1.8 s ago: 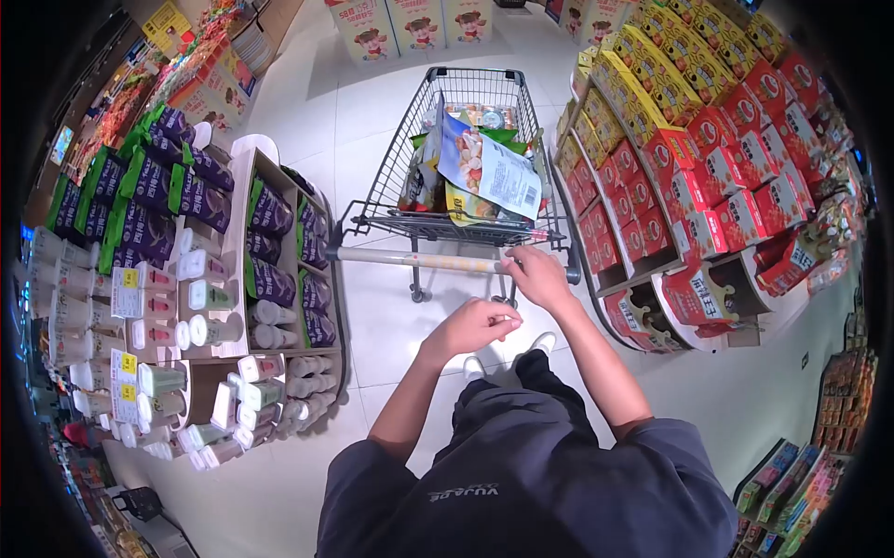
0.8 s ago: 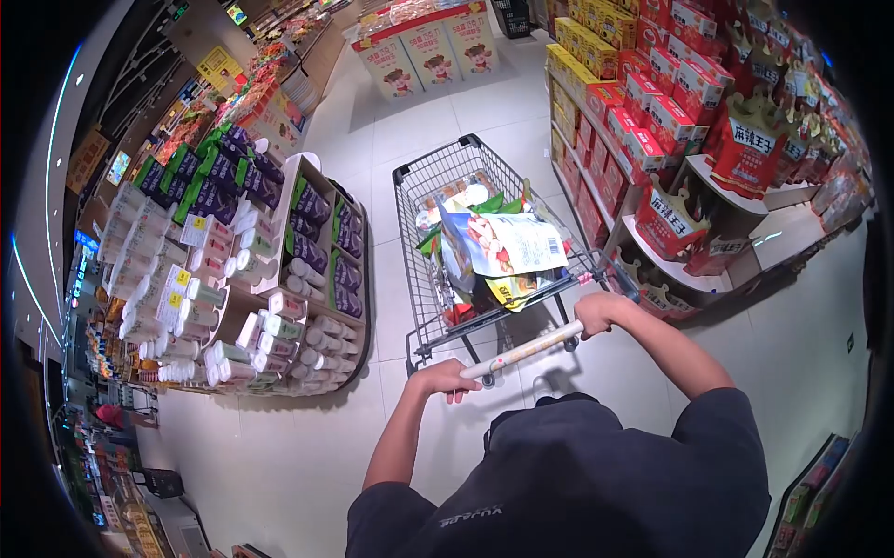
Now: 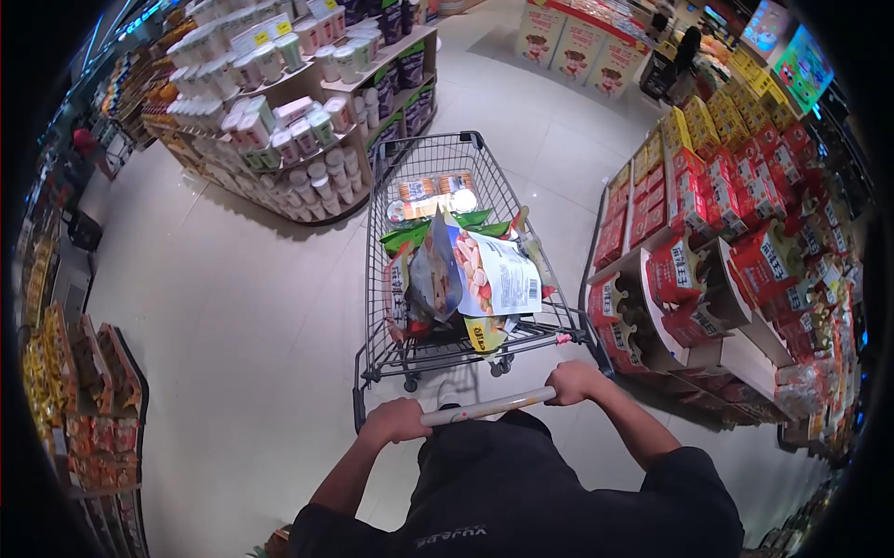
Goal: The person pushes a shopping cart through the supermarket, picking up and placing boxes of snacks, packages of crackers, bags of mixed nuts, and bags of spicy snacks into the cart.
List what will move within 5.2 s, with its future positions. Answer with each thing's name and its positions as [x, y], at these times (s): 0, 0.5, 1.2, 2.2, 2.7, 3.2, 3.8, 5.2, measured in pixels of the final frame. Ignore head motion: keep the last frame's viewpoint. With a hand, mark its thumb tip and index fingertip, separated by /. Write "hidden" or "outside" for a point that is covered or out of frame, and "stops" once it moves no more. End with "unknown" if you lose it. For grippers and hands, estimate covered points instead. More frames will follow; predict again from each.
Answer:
metal shopping cart: [454, 258] [387, 307] [276, 320] [183, 278] [151, 260] [132, 245] [120, 224] [108, 190]
left hand: [425, 433]/[411, 433] [407, 490]/[396, 482] [294, 479]/[283, 470] [164, 382]/[161, 379] [126, 339]/[125, 337] [103, 313]/[104, 312] [93, 273]/[95, 274] [85, 216]/[85, 218]
right hand: [551, 403]/[557, 396] [527, 423]/[522, 417] [382, 411]/[385, 404] [204, 321]/[208, 317] [156, 291]/[159, 286] [135, 263]/[138, 261] [120, 220]/[122, 220] [104, 185]/[106, 186]

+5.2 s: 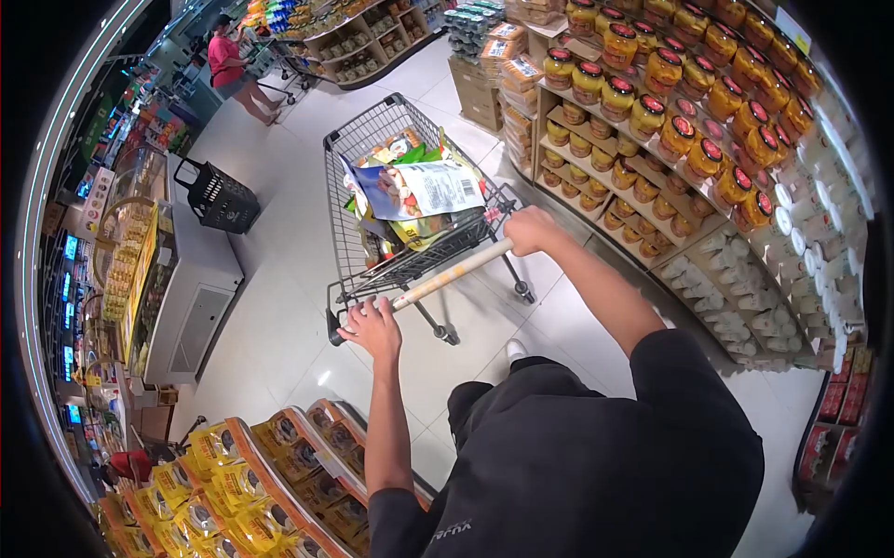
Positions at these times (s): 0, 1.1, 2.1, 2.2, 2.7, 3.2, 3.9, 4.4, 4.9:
metal shopping cart: [405, 198] [339, 185] [319, 144] [321, 134] stops
clear box of crackers: hidden [387, 130] [387, 130] [387, 130] [387, 130] [387, 130] [377, 120] [355, 70] [490, 8]
left hand: [384, 303]/[370, 300] [269, 244]/[255, 250] [377, 128]/[377, 129] [378, 125]/[378, 127] [377, 120]/[376, 119] stops
right hand: [524, 247]/[519, 245] [375, 171]/[372, 170] [372, 102]/[372, 103] [358, 103]/[358, 104] [371, 116]/[377, 114] [386, 124]/[401, 113] [370, 116]/[382, 112] [351, 62]/[369, 56] outside/[475, 7]

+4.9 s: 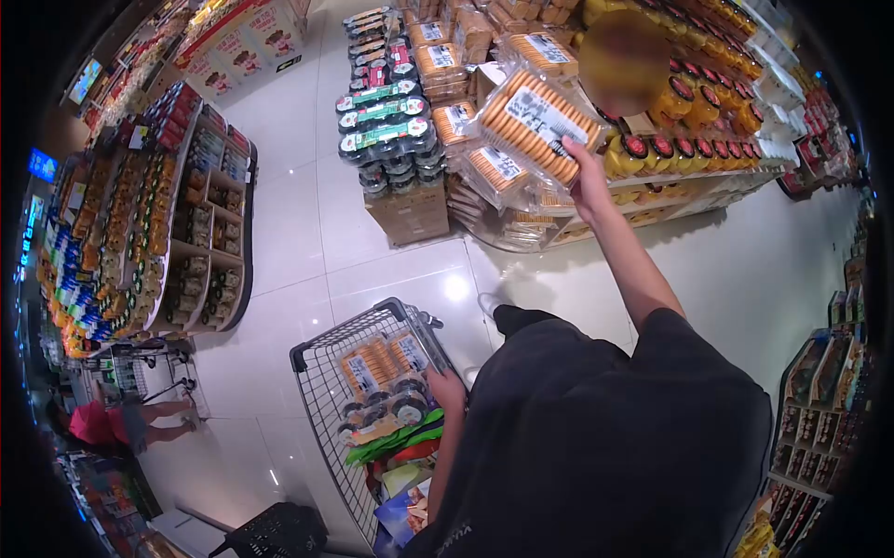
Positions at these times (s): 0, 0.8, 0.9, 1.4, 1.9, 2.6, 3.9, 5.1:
clear box of crackers: [538, 123] [546, 39] [546, 41] [539, 52] stops
clear box of crackers: [365, 370] [365, 370] [365, 370] [365, 370] [365, 370] [366, 383] [521, 235] [469, 125]
left hand: [444, 373]/[431, 364] [443, 364]/[428, 360] [442, 365]/[430, 361] [438, 371]/[423, 365] [409, 359]/[390, 365] [383, 375]/[345, 393] [508, 244]/[497, 243] [476, 158]/[467, 151]
right hand: [566, 139]/[554, 140] [568, 41]/[564, 49] [565, 49]/[565, 52] [494, 156]/[487, 151] [468, 297]/[465, 298] [503, 322]/[501, 322] [548, 229]/[532, 207] [499, 132]/[507, 126]

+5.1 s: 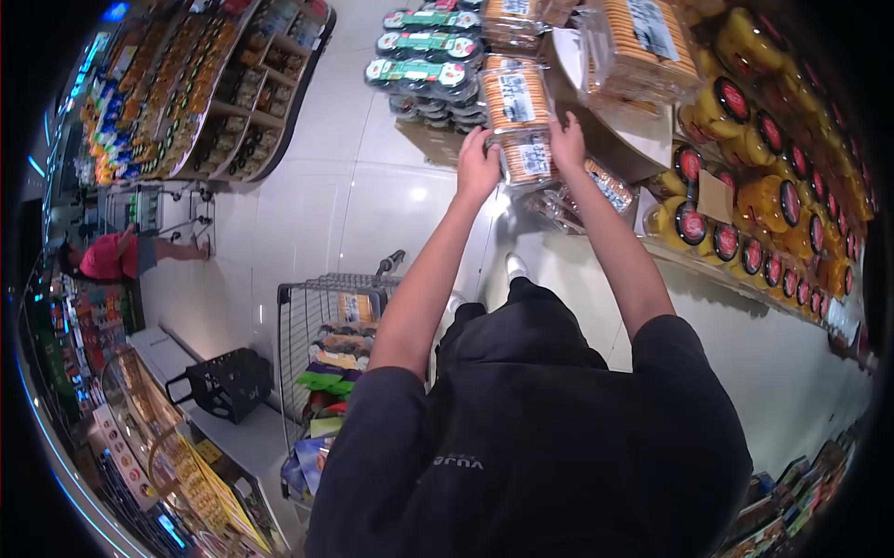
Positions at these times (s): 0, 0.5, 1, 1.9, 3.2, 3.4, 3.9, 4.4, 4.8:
metal shopping cart: [335, 377] [335, 377] [335, 377] [326, 380] [270, 275] [257, 253] [243, 198] [243, 142] [256, 107]
left hand: [495, 145]/[491, 130] [345, 332]/[346, 331] [345, 335]/[332, 365] [342, 330]/[332, 353] [320, 266]/[320, 271] [306, 246]/[306, 252] [279, 193]/[283, 200] [276, 137]/[279, 148] [287, 100]/[288, 113]
right hand: [550, 118]/[568, 112] [507, 273]/[500, 272] [483, 316]/[480, 319] [371, 316]/[381, 308] [295, 184]/[307, 178] [296, 166]/[305, 162] [285, 167]/[291, 165] [285, 116]/[292, 117] [296, 84]/[303, 83]

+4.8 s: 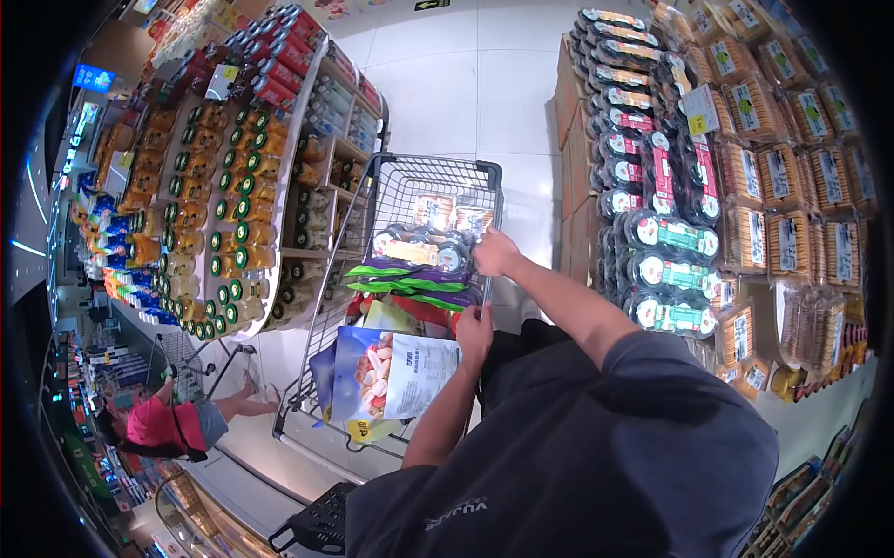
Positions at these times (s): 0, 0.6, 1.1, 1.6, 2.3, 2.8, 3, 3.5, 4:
metal shopping cart: [405, 290] [422, 224] [430, 181] [430, 154] [444, 108] [444, 87] [445, 83] [448, 91] [449, 106]
jelly cup pack with orange label: [415, 251] [415, 251] [415, 251] [441, 145] [626, 15] [635, 26] [641, 25] [663, 39] [663, 39]
jelly cup pack with orange label: hidden hidden hidden hidden outside outside outside outside [436, 23]
left hand: [488, 303]/[482, 315] [505, 212]/[498, 228] [511, 166]/[503, 182] [518, 130]/[512, 141] [516, 87]/[511, 102] [512, 63]/[509, 78] [509, 61]/[504, 74] [507, 55]/[502, 67] [508, 56]/[501, 63]
right hand: [481, 267]/[488, 263] [499, 182]/[501, 182] [497, 134]/[499, 129] [462, 116]/[464, 94] [625, 15]/[640, 17] [637, 32]/[651, 31] [645, 35]/[658, 30] [483, 13]/[484, 11] [455, 56]/[457, 46]

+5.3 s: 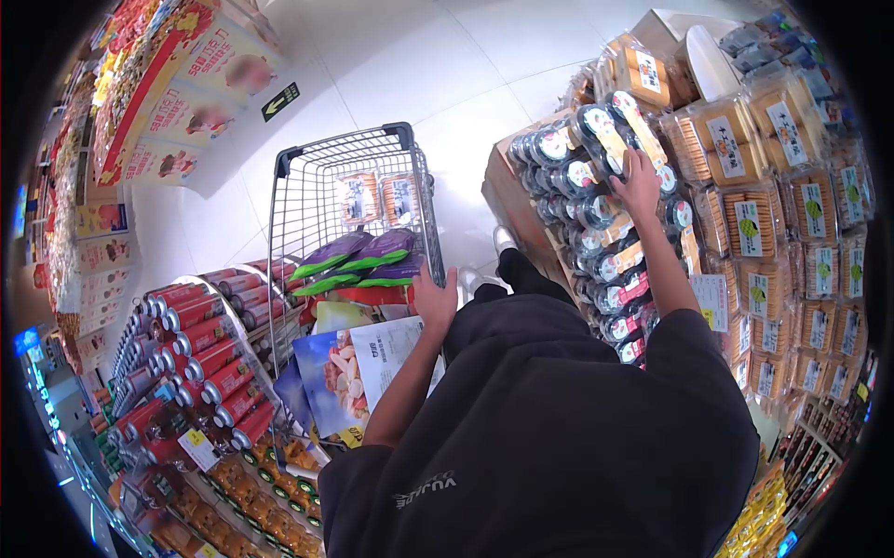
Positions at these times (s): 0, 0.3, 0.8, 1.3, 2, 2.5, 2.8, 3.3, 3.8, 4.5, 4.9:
metal shopping cart: [356, 279] [355, 276] [363, 223] [352, 128] [350, 46] [355, 24] [375, 18] [415, 1] outside outside outside
clear box of biscuits: [358, 198] [358, 198] [358, 198] [358, 198] [358, 198] [358, 198] [358, 198] [484, 58] [482, 67] [519, 25] [713, 115]
left hand: [453, 271]/[421, 259] [459, 262]/[431, 245] [470, 230]/[447, 207] [436, 154]/[418, 134] [418, 68]/[404, 59] [416, 58]/[409, 52] [423, 48]/[422, 47] [447, 35]/[444, 34] [461, 28]/[461, 24] [468, 25]/[466, 25] [476, 19]/[471, 20]
right hand: [615, 178]/[632, 149] [561, 191]/[562, 177] [518, 217]/[515, 213] [489, 141]/[482, 140] [473, 61]/[471, 61] [443, 21]/[440, 21] [463, 5]/[462, 5] [496, 21]/[509, 23] [501, 13]/[515, 28] outside [706, 50]/[700, 56]

